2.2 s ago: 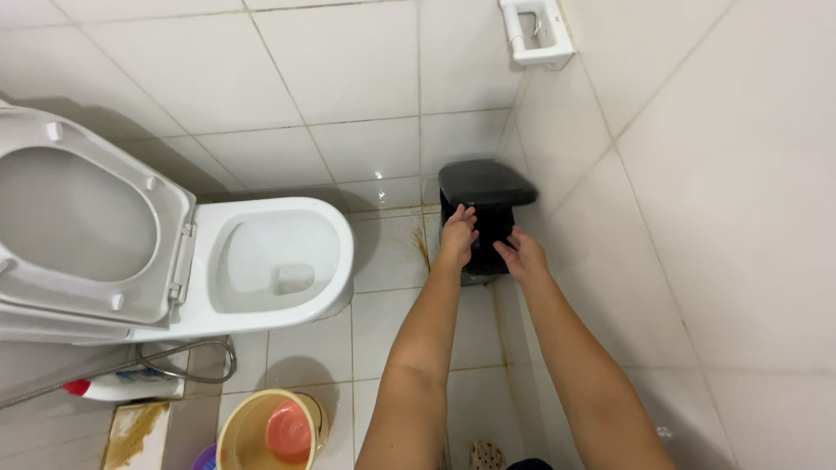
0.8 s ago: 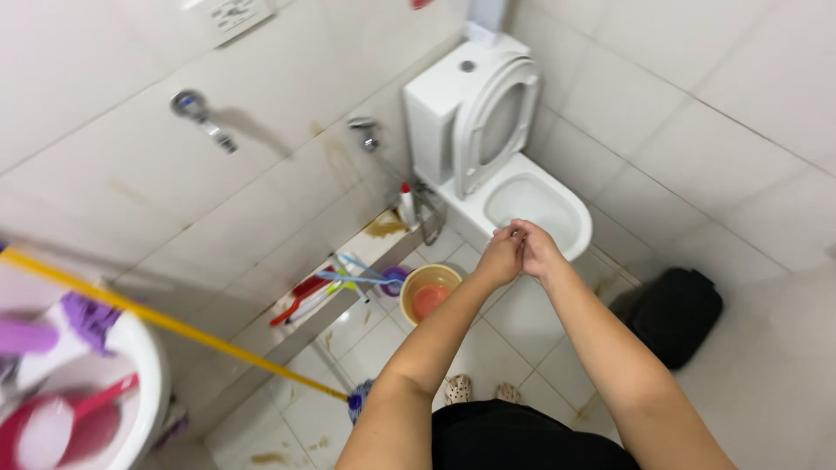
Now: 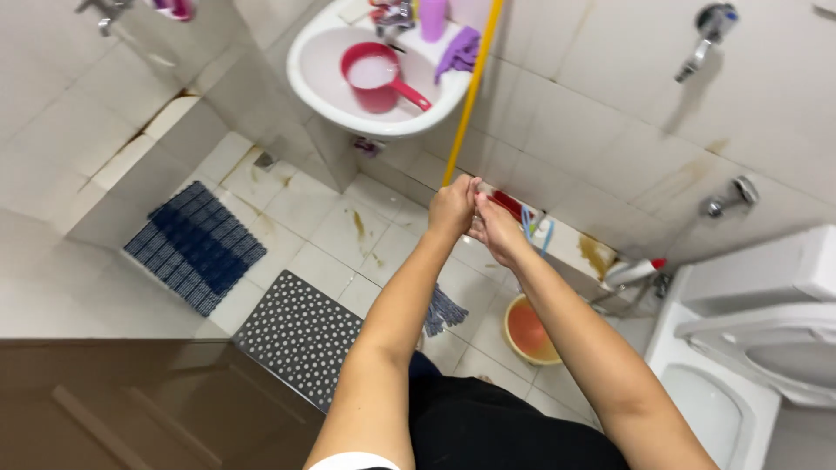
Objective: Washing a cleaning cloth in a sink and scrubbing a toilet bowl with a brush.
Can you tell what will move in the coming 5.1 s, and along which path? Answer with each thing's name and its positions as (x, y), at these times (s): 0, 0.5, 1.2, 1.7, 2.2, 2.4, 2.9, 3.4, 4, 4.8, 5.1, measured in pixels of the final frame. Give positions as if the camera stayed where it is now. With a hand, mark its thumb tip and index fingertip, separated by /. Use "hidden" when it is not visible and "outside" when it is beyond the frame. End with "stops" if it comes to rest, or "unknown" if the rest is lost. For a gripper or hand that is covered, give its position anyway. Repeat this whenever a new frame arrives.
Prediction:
red plastic water dipper: (374, 74) (374, 74) (374, 74) (374, 74) (387, 62) (391, 62) (375, 65) (387, 76) (389, 74) (395, 86) (389, 81)
left hand: (475, 180)/(474, 184) (386, 114)/(389, 121) (366, 70)/(374, 73) (398, 87)/(407, 80) (429, 108)/(438, 111) (426, 110)/(434, 114) (411, 122)/(416, 106) (412, 109)/(413, 111) (395, 106)/(398, 105) (407, 101)/(408, 96) (418, 107)/(424, 112)
right hand: (485, 196)/(467, 195) (407, 117)/(410, 128) (396, 77)/(396, 73) (392, 82)/(391, 80) (410, 75)/(413, 73) (412, 86)/(417, 88) (384, 93)/(402, 87) (402, 97)/(416, 99) (425, 97)/(433, 100) (427, 80)/(438, 62) (395, 88)/(399, 72)

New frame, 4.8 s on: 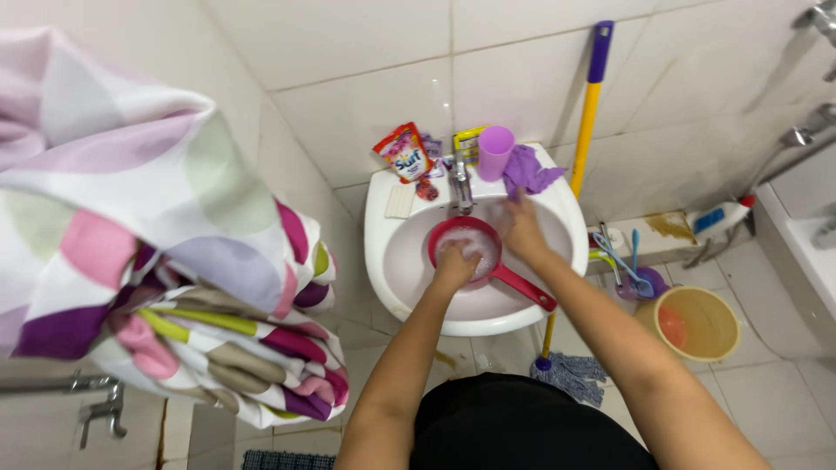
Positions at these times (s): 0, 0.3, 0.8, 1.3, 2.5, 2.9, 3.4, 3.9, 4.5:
red plastic water dipper: (465, 248) (460, 250) (467, 244) (469, 241) (484, 265) (610, 299) (558, 300) (494, 254) (625, 270)
left hand: (480, 251)/(470, 242) (474, 240)/(479, 239) (454, 245)/(457, 239) (456, 250)/(461, 243) (508, 234)/(506, 233) (599, 302)/(598, 289) (551, 285)/(547, 261) (496, 259)/(498, 256) (597, 279)/(597, 273)
right hand: (498, 222)/(498, 198) (492, 259)/(480, 240) (458, 278)/(458, 275) (448, 269)/(451, 269) (498, 282)/(515, 303) (599, 334)/(614, 336) (561, 330)/(568, 318) (502, 293)/(512, 291) (597, 321)/(604, 313)

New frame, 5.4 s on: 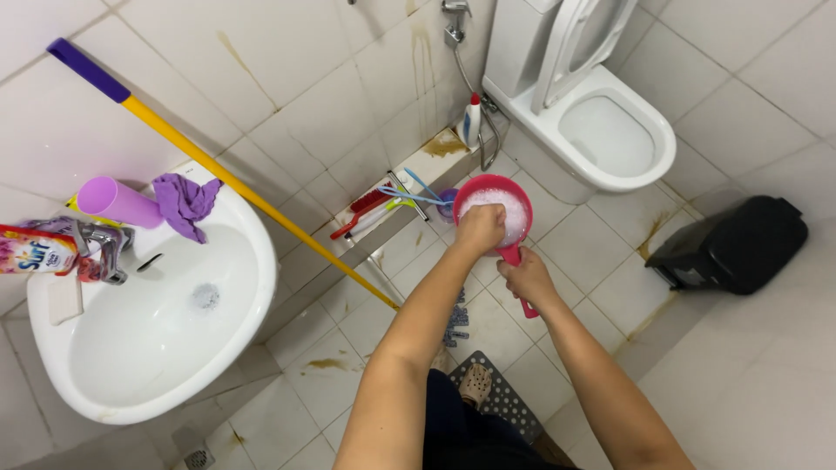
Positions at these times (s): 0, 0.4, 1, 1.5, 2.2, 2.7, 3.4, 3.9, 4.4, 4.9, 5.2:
red plastic water dipper: (494, 213) (486, 186) (478, 180) (458, 203) (470, 198) (513, 187) (582, 188) (588, 198) (596, 196) (632, 192) (642, 189)
light blue flat-headed toilet brush: (418, 198) (418, 198) (418, 198) (418, 198) (427, 209) (461, 164) (539, 147) (540, 152) (546, 155) (581, 148) (601, 149)
left hand: (498, 222)/(499, 221) (495, 188)/(489, 191) (459, 163)/(459, 161) (430, 200)/(429, 201) (406, 211)/(403, 212) (436, 205)/(428, 206) (502, 188)/(498, 183) (504, 193)/(501, 188) (513, 194)/(508, 191) (553, 193)/(548, 192) (577, 189)/(567, 191)
right hand: (499, 265)/(505, 259) (489, 231)/(493, 229) (484, 216)/(488, 215) (467, 231)/(473, 226) (476, 228)/(481, 223) (512, 223)/(516, 223) (565, 226)/(570, 226) (568, 233)/(573, 236) (576, 231)/(582, 232) (613, 225)/(616, 226) (623, 224)/(628, 226)

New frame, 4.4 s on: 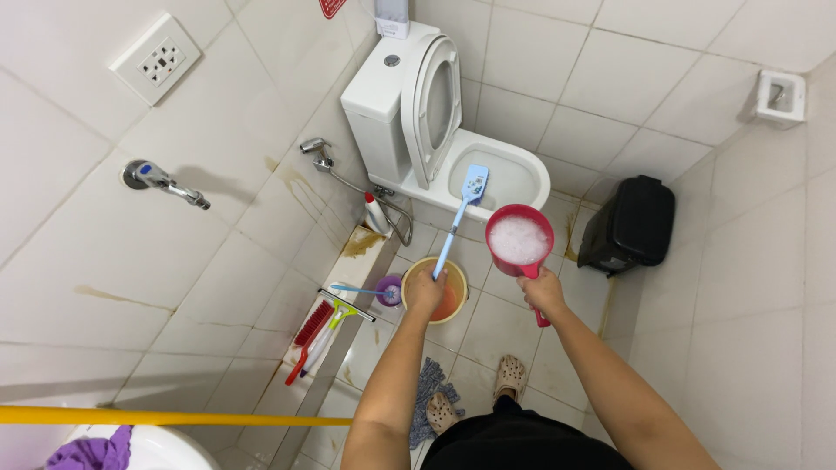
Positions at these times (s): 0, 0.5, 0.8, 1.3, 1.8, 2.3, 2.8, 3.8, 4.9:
red plastic water dipper: (520, 239) (549, 220) (556, 212) (552, 206) (535, 205) (503, 195) (482, 196) (475, 183) (518, 220)
light blue flat-headed toilet brush: (457, 221) (496, 187) (521, 175) (518, 176) (492, 176) (458, 153) (440, 157) (437, 163) (455, 156)
left hand: (445, 269)/(439, 266) (481, 250)/(476, 249) (501, 236)/(493, 240) (499, 237)/(491, 235) (478, 226)/(475, 236) (446, 209)/(442, 216) (437, 216)/(435, 217) (434, 212)/(438, 216) (444, 208)/(449, 205)
right hand: (518, 280)/(524, 277) (548, 258)/(551, 257) (557, 252)/(561, 251) (554, 245)/(557, 244) (537, 241)/(541, 242) (491, 225)/(495, 229) (470, 225)/(475, 228) (467, 209)/(478, 206) (498, 248)/(504, 251)

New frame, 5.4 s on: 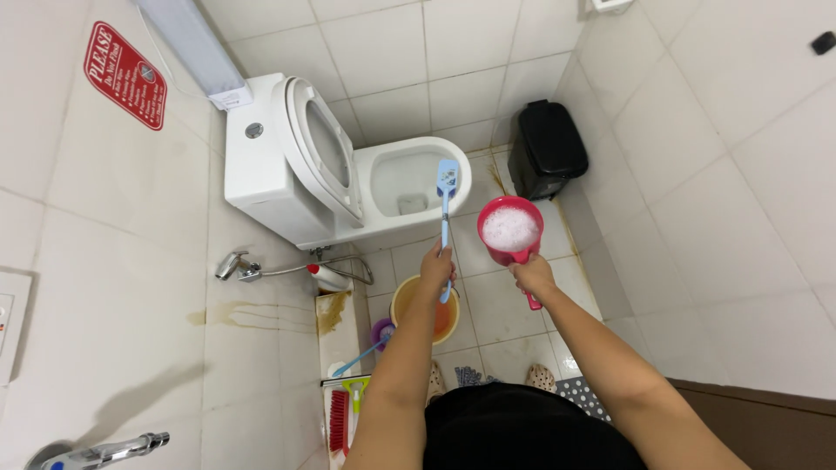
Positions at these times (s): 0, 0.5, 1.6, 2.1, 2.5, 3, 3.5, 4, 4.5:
red plastic water dipper: (511, 228) (507, 224) (488, 216) (490, 214) (487, 212) (488, 212) (485, 209) (505, 193) (517, 201)
light blue flat-headed toilet brush: (445, 217) (441, 210) (422, 210) (423, 210) (422, 209) (424, 210) (423, 210) (443, 213) (470, 229)
left hand: (450, 247)/(447, 235) (446, 240)/(441, 226) (426, 244)/(421, 224) (428, 243)/(423, 223) (427, 243)/(424, 224) (429, 243)/(424, 223) (429, 244)/(424, 225) (455, 240)/(449, 229) (485, 252)/(476, 243)
right hand: (511, 265)/(516, 263) (506, 259)/(515, 259) (485, 250)/(494, 252) (486, 250)/(495, 250) (484, 248)/(494, 250) (485, 248)/(494, 250) (483, 246)/(492, 246) (511, 227)/(517, 228) (530, 231)/(535, 231)

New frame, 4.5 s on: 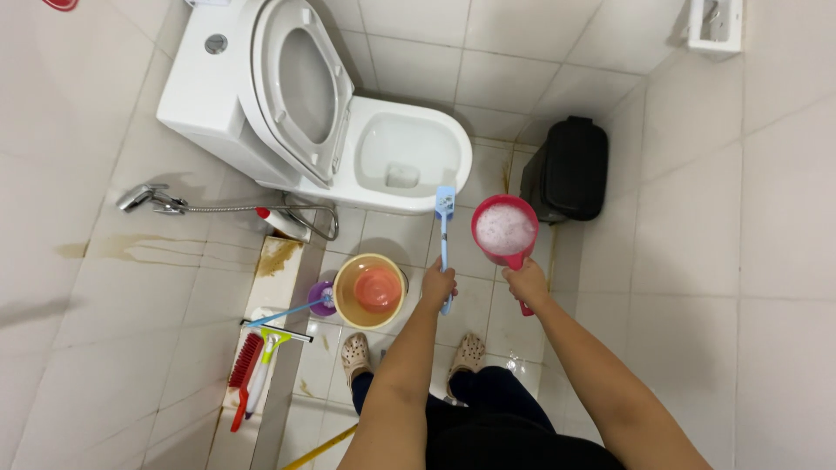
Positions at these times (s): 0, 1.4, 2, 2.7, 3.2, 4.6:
red plastic water dipper: (504, 230) (479, 236) (478, 239) (495, 236) (529, 235) (591, 237)
light blue flat-headed toilet brush: (444, 238) (419, 235) (439, 241) (448, 235) (469, 227) (503, 227)
left hand: (451, 270)/(447, 254) (420, 261)/(420, 254) (433, 273)/(432, 263) (446, 264)/(444, 255) (466, 261)/(465, 248) (511, 253)/(515, 254)
right hand: (505, 269)/(511, 269) (478, 276)/(483, 276) (474, 277)/(479, 277) (489, 276)/(496, 274) (516, 276)/(521, 276) (589, 286)/(598, 286)

